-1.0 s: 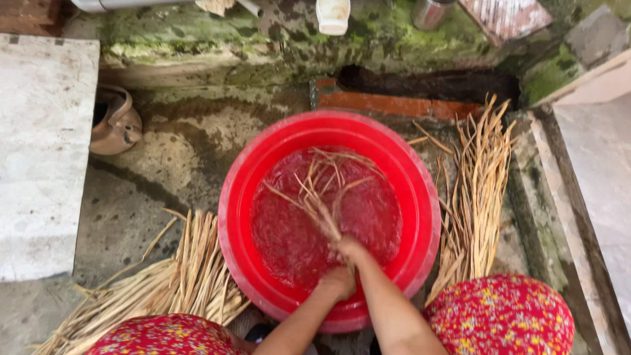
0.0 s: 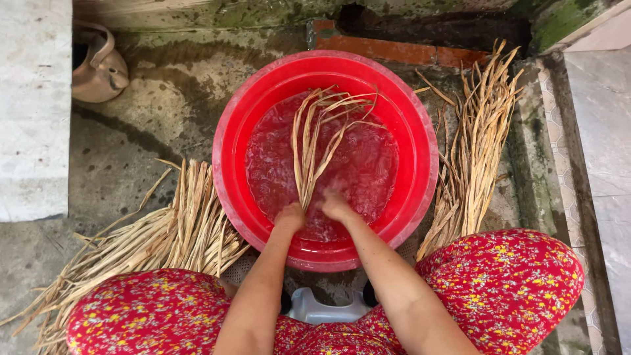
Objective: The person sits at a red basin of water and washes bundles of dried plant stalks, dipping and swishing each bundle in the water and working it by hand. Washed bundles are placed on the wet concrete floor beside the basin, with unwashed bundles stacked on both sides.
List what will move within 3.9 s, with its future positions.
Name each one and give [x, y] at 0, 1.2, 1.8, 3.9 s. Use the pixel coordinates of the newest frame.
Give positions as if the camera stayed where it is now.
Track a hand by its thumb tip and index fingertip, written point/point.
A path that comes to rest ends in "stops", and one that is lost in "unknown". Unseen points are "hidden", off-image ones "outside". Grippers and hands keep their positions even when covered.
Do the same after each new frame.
bundle of dried plant stalks: [311, 153] [309, 152] [308, 175] hidden
left hand: [303, 209]/[297, 206] [321, 188]/[315, 193] [280, 143]/[281, 149] [184, 220]/[173, 214]
right hand: [313, 192]/[319, 178] [318, 204]/[312, 197] [372, 193]/[354, 178] [445, 115]/[440, 84]

